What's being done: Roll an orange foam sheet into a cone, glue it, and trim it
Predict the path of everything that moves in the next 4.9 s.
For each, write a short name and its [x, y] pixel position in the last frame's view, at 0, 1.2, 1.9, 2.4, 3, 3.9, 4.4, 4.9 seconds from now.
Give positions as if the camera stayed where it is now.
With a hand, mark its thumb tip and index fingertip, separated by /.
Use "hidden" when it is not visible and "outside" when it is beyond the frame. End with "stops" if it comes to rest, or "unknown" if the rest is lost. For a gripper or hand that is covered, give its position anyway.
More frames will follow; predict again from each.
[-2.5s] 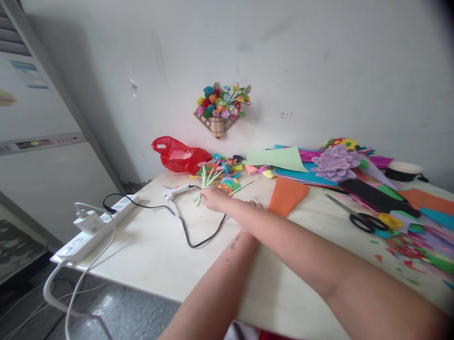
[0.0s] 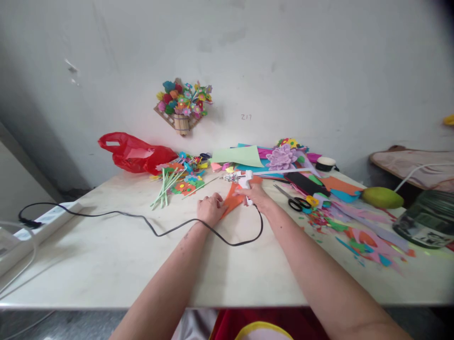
orange foam sheet cone: [233, 199] [240, 183] [213, 167] [211, 169] [208, 176] [230, 182] [219, 180] [206, 175]
white hot glue gun: [242, 178] [258, 174] [255, 177] [248, 177] [249, 176] [258, 177] stops
left hand: [226, 207]/[221, 202] [239, 199]/[235, 200] [227, 180]/[221, 187] [227, 186]/[224, 192] [219, 183]/[218, 183] [292, 225]/[282, 235] [232, 196]/[236, 182] [227, 192]/[236, 184]
right hand: [236, 191]/[238, 189] [249, 179]/[250, 179] [245, 180]/[247, 181] [235, 187]/[240, 184] [239, 190]/[242, 182] unknown

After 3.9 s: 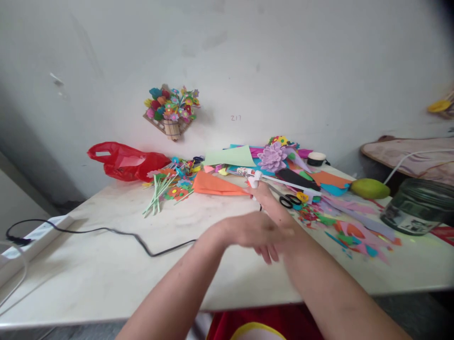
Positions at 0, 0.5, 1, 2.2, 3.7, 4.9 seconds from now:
orange foam sheet cone: [215, 186] [209, 183] [193, 180] [195, 203] [194, 204] [193, 208]
white hot glue gun: [247, 178] [252, 179] [251, 179] [237, 183] [249, 179] [256, 184]
left hand: [276, 225]/[267, 235] [223, 199]/[226, 184] [216, 195]/[226, 186] [241, 206]/[234, 196] [223, 200]/[228, 196] [226, 198]/[224, 199]

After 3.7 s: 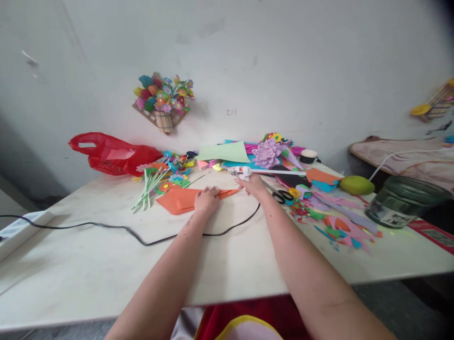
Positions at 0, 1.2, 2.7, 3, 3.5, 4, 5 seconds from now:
white hot glue gun: [243, 174] [250, 179] [248, 183] [250, 182] [253, 178] [246, 175] [238, 176]
right hand: [235, 180]/[239, 183] [243, 184]/[247, 193] [239, 187]/[251, 198] [240, 187]/[250, 195] [246, 179]/[250, 189] [238, 178]/[240, 180] [229, 180]/[230, 182]

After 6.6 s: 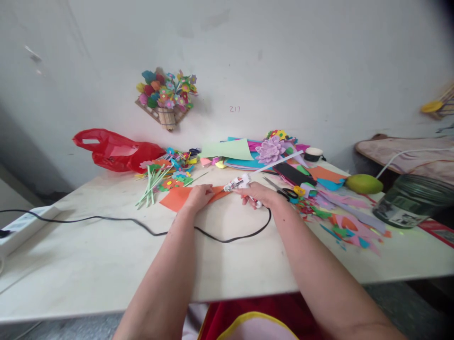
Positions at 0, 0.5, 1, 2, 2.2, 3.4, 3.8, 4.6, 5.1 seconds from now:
orange foam sheet cone: [183, 197] [183, 198] [183, 198] [183, 198] [183, 197] [189, 197] [191, 197] [186, 197] [194, 196]
white hot glue gun: [240, 182] [238, 185] [243, 182] [247, 180] [249, 177] [255, 175] stops
left hand: [212, 194]/[213, 196] [213, 195]/[214, 197] [213, 195]/[214, 196] [215, 195]/[213, 195] [216, 194]/[213, 195] [225, 190]/[227, 186] [230, 190]/[229, 187] [220, 180]/[217, 184] [230, 184]/[231, 180]
right hand: [233, 190]/[241, 196] [231, 193]/[241, 200] [235, 190]/[246, 195] [239, 186]/[249, 195] [242, 183]/[249, 192] [245, 175]/[249, 184] [245, 175]/[249, 184] [245, 176]/[246, 182] [244, 176]/[245, 181]

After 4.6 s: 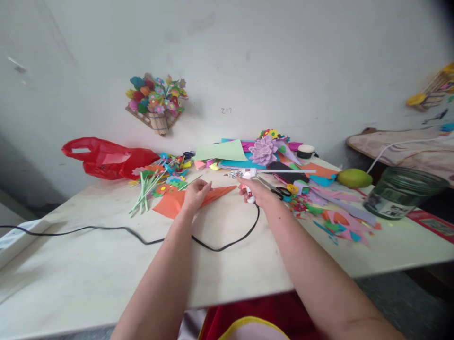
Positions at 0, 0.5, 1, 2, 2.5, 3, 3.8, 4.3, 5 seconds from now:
orange foam sheet cone: [179, 202] [187, 201] [199, 197] [194, 200] [194, 195] stops
white hot glue gun: [246, 175] [247, 176] [246, 176] [242, 179] [237, 180] [234, 182] [222, 188] [226, 186] [232, 184]
left hand: [212, 183]/[210, 187] [223, 187]/[225, 182] [209, 185]/[206, 175] [190, 210]/[191, 201] [197, 202]/[195, 201] [194, 200]/[193, 203] stops
right hand: [237, 177]/[239, 184] [237, 178]/[238, 183] [236, 179]/[238, 183] [231, 183]/[233, 186] [229, 184]/[230, 189] [227, 187]/[231, 195] [215, 194]/[226, 202] [218, 192]/[228, 199] [224, 188]/[233, 194]

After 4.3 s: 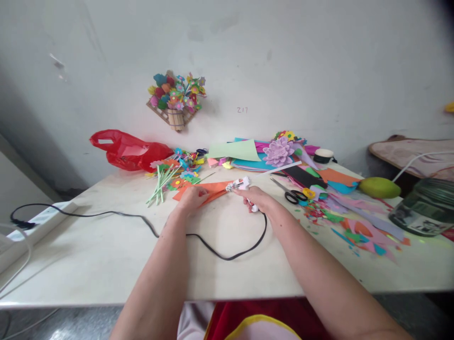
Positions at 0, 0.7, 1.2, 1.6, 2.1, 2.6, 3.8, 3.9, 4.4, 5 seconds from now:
orange foam sheet cone: [209, 192] [209, 191] [209, 190] [192, 191] [196, 191] [195, 190] [196, 189] [202, 189] [213, 190] [203, 190]
white hot glue gun: [240, 184] [247, 182] [253, 179] [253, 178] [255, 177] [258, 175] [258, 176] [259, 176] [264, 173] [264, 174]
left hand: [207, 196]/[207, 199] [207, 196]/[207, 199] [208, 196]/[207, 199] [220, 190]/[220, 183] [231, 198]/[230, 182] [230, 197]/[229, 180] [228, 196]/[226, 190] [226, 194]/[225, 186] [214, 173]/[212, 181] [238, 191]/[240, 181]
right hand: [233, 190]/[242, 197] [239, 186]/[247, 193] [244, 181]/[250, 191] [243, 179]/[247, 189] [247, 178]/[250, 188] [249, 176]/[251, 185] [250, 177]/[252, 187] [249, 177]/[252, 186] [254, 173]/[256, 183] [254, 173]/[254, 182]

